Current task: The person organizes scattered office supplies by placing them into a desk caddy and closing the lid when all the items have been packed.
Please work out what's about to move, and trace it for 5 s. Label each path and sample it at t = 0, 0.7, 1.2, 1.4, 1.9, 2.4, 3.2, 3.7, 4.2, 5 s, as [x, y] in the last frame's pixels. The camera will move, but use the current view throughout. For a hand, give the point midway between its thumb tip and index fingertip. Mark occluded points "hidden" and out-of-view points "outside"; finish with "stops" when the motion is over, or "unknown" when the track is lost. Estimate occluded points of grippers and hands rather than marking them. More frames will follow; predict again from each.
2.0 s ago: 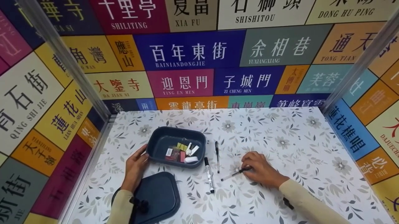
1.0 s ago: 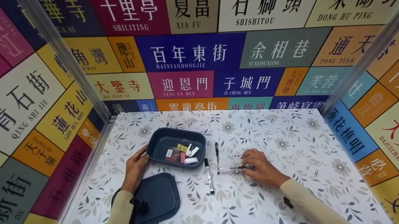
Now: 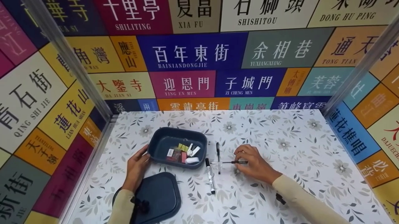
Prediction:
clear pen with black cap: [229, 162] [219, 161] [212, 160] [210, 159] [201, 157] [191, 152] [184, 145] [179, 143] stops
right hand: [240, 160] [230, 158] [224, 157] [221, 156] [212, 154] [203, 150] [197, 143] [189, 140] [191, 139] [209, 144]

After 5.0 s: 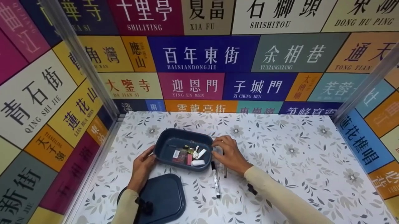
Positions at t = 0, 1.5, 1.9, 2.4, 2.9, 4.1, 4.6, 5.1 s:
right hand: [216, 147] [227, 158] [227, 158] [228, 158] [233, 158] [235, 158] [233, 156] [232, 154]

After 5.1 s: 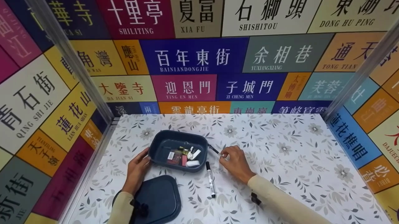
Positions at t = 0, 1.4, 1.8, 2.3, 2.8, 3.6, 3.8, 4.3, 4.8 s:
clear pen with black cap: [221, 156] [213, 150] [208, 149] [203, 148] [198, 147] [189, 144] [187, 144] [186, 151] [186, 151]
right hand: [225, 154] [217, 148] [212, 148] [207, 147] [204, 146] [198, 142] [196, 140] [199, 137] [207, 141]

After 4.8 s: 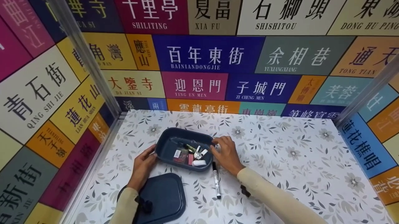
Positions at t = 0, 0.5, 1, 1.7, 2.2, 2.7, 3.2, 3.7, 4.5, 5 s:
white marker with black cap: [216, 180] [216, 180] [216, 180] [216, 180] [216, 180] [218, 179] [222, 175] [228, 166] [224, 156] [215, 154]
right hand: [215, 141] [220, 149] [222, 158] [222, 169] [221, 176] [222, 177] [227, 174] [233, 166] [228, 154] [220, 153]

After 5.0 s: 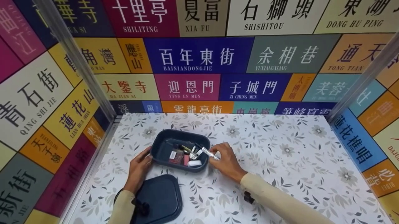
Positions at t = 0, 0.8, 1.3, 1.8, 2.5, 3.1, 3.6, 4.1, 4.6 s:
white marker with black cap: [210, 154] [198, 154] [192, 154] [186, 152] [178, 154] stops
left hand: [156, 148] [156, 148] [156, 148] [156, 148] [156, 148] [154, 149] [146, 155] [137, 165] [130, 182]
right hand: [214, 152] [203, 152] [198, 152] [192, 151] [187, 153] [195, 158] [198, 163] [195, 169] [191, 178]

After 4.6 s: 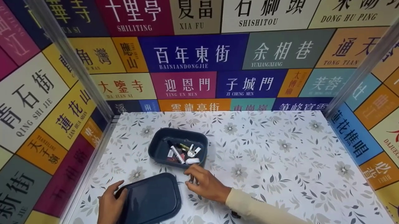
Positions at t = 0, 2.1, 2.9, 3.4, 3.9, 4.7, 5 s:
dark blue plastic lid: [148, 199] [149, 203] [154, 198] [155, 195] [157, 190] [167, 175] [169, 170]
left hand: [129, 181] [119, 206] [124, 203] [123, 199] [123, 194] [136, 178] [139, 170]
right hand: [189, 176] [189, 195] [193, 191] [194, 182] [198, 179] [206, 167] [208, 163]

